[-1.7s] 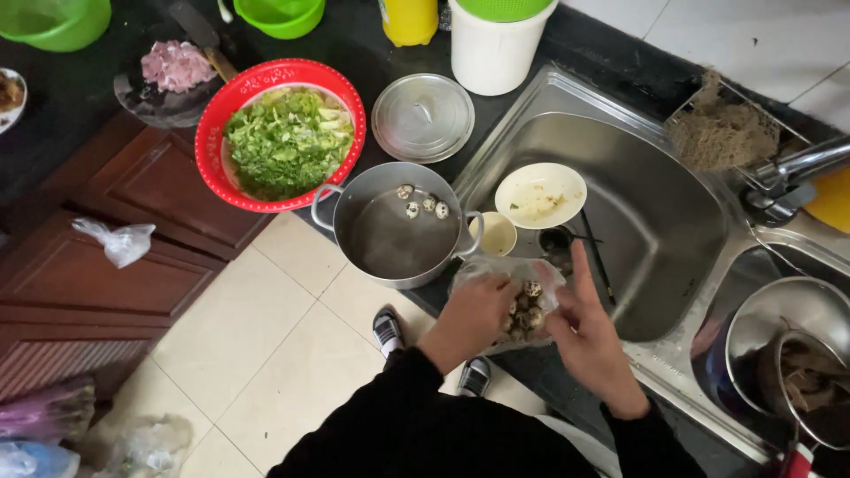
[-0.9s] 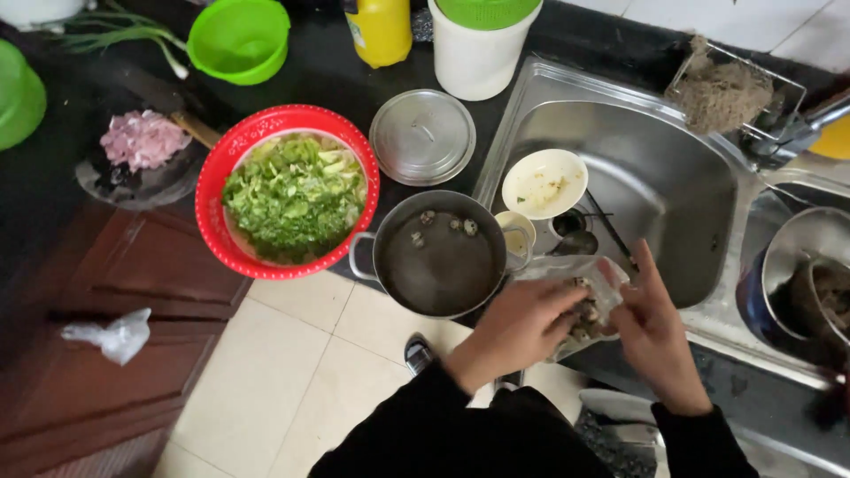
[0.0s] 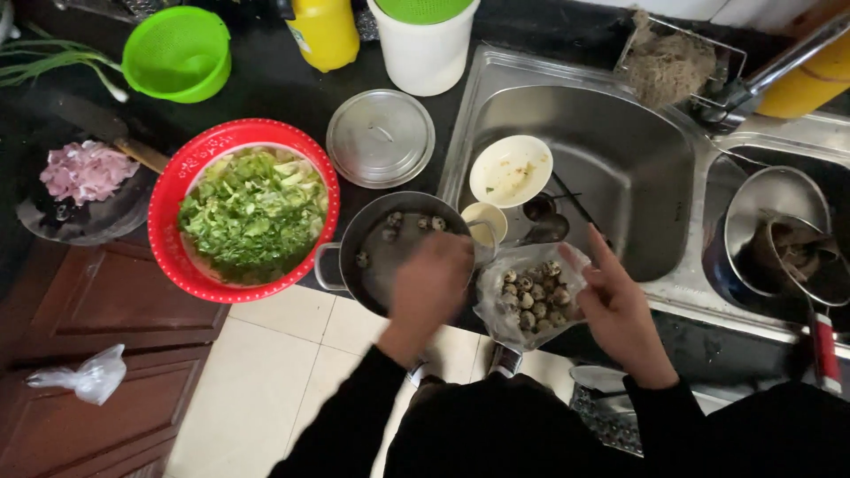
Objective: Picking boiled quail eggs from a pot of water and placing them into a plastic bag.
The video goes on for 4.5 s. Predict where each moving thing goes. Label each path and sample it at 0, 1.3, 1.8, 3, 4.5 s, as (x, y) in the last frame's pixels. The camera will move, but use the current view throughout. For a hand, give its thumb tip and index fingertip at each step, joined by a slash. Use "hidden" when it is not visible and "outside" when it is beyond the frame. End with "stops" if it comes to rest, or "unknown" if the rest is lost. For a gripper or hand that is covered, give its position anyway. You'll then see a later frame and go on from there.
left hand: (464, 266)/(465, 253) (411, 247)/(412, 234) (510, 283)/(506, 302) (411, 256)/(412, 247) (455, 262)/(439, 252)
right hand: (580, 295)/(590, 226) (583, 287)/(590, 217) (590, 293)/(602, 226) (569, 272)/(571, 205) (575, 283)/(575, 219)

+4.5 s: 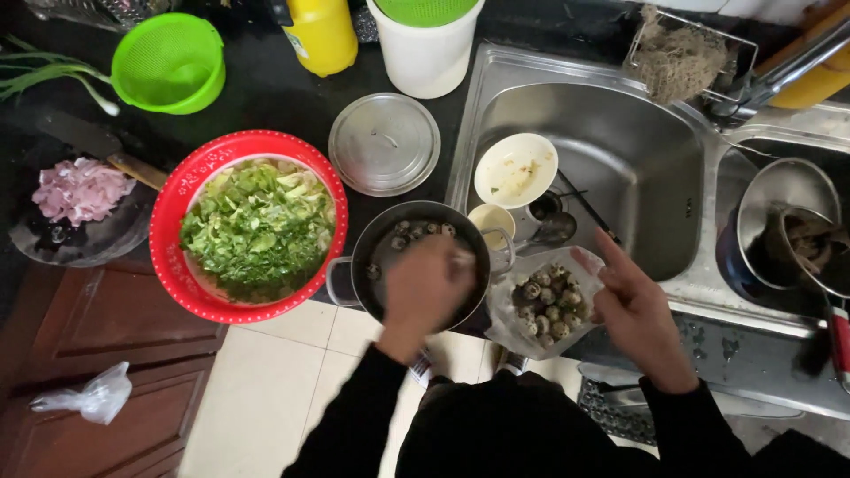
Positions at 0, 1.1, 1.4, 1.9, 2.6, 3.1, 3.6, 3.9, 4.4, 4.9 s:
clear plastic bag of quail eggs: (545, 303) (562, 300) (558, 305) (553, 302) (566, 297) (559, 299) (557, 297) (568, 297) (565, 294) (558, 301)
dark quail egg: hidden hidden hidden hidden hidden hidden hidden hidden (575, 303) (415, 271)
left hand: (471, 271)/(454, 261) (531, 294)/(527, 300) (530, 288)/(513, 262) (438, 263)/(439, 245) (524, 295)/(518, 288) (470, 263)/(462, 240) (424, 273)/(421, 266) (545, 298)/(551, 284) (583, 314)/(585, 292) (418, 277)/(412, 264)
right hand: (598, 290)/(595, 224) (607, 294)/(597, 226) (608, 295)/(596, 225) (607, 299)/(592, 226) (611, 300)/(597, 232) (617, 295)/(603, 222) (615, 295)/(602, 221) (619, 295)/(604, 226) (619, 299)/(608, 232) (611, 295)/(599, 224)

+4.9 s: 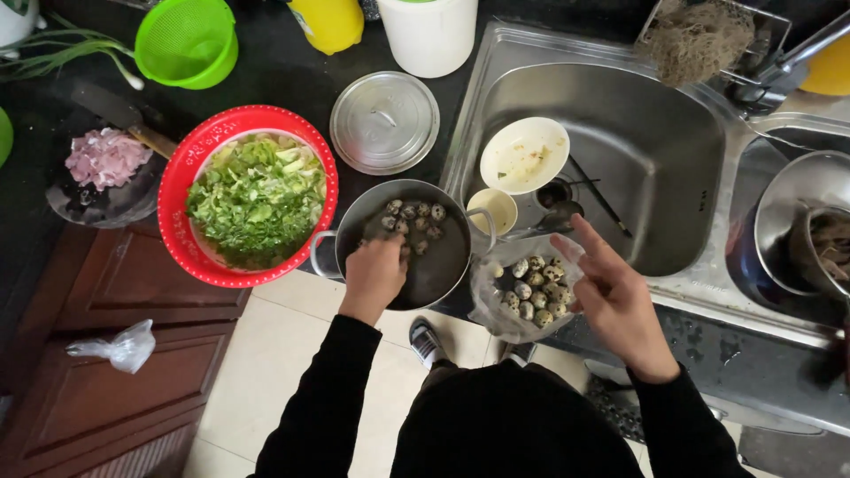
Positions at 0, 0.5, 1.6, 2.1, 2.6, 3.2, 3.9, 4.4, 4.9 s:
clear plastic bag of quail eggs: (529, 289) (529, 287) (510, 286) (513, 283) (526, 288) (529, 286) (520, 288) (531, 286) (526, 291)
left hand: (406, 259)/(402, 246) (491, 270)/(494, 251) (416, 238)/(417, 220) (417, 242)/(417, 241) (521, 290)/(523, 290) (530, 292)/(527, 295) (447, 266)/(451, 237) (520, 300)/(518, 303) (495, 278)/(491, 254)
right hand: (583, 287)/(575, 214) (586, 282)/(578, 209) (561, 274)/(564, 211) (561, 277)/(562, 212) (567, 281)/(569, 214) (579, 286)/(578, 216) (580, 289)/(577, 216) (581, 291)/(575, 219) (585, 296)/(578, 221)

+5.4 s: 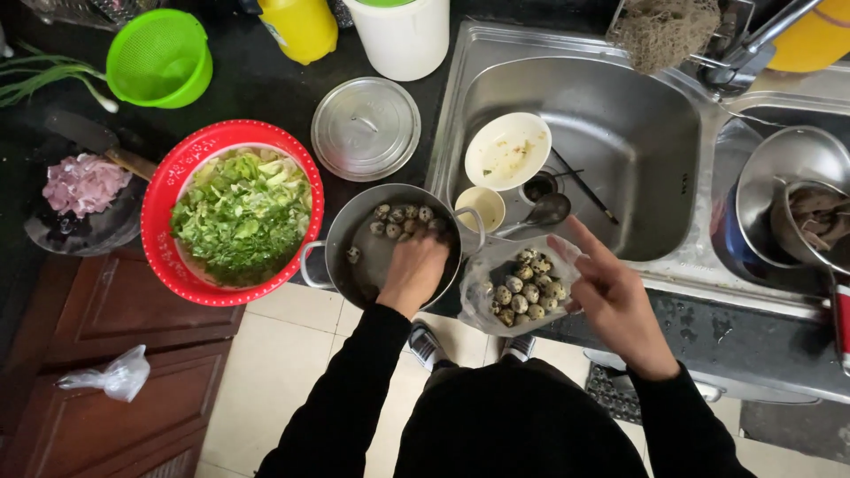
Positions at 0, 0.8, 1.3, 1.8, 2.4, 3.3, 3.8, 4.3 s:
left hand: (438, 258)/(439, 258) (514, 285)/(503, 306) (478, 249)/(464, 236) (426, 251)/(438, 237) (518, 289)/(526, 279) (437, 265)/(434, 242) (431, 261)/(431, 248) (525, 285)/(527, 275)

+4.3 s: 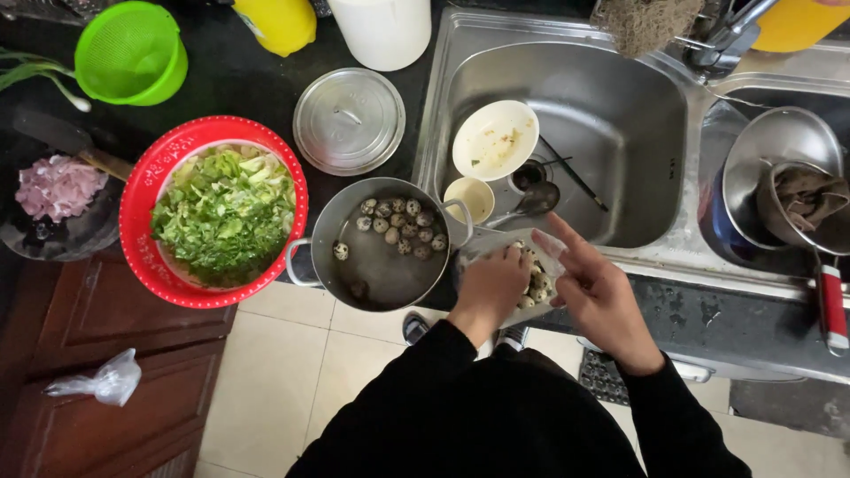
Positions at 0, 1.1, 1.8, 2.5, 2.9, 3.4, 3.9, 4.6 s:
left hand: (515, 277)/(517, 267) (367, 258)/(365, 252) (496, 284)/(482, 281) (469, 269)/(453, 250) (381, 261)/(379, 243) (487, 281)/(487, 271) (526, 297)/(505, 298) (388, 264)/(386, 258)
right hand: (568, 285)/(552, 213) (563, 282)/(545, 207) (563, 285)/(548, 216) (563, 278)/(549, 208) (555, 271)/(536, 200) (556, 273)/(539, 201) stops

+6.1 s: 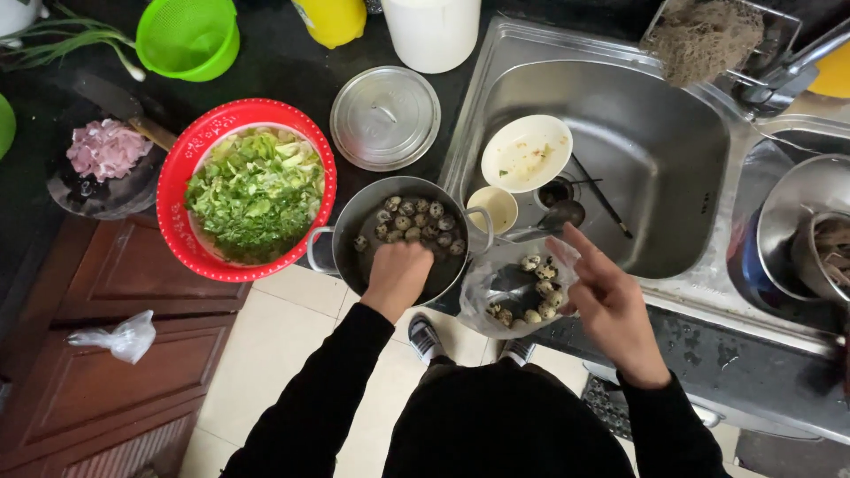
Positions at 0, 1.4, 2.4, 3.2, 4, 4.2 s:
left hand: (419, 267)/(410, 275) (443, 263)/(446, 239) (540, 290)/(543, 284) (534, 303)/(542, 291) (419, 271)/(428, 257) (425, 266)/(429, 258)

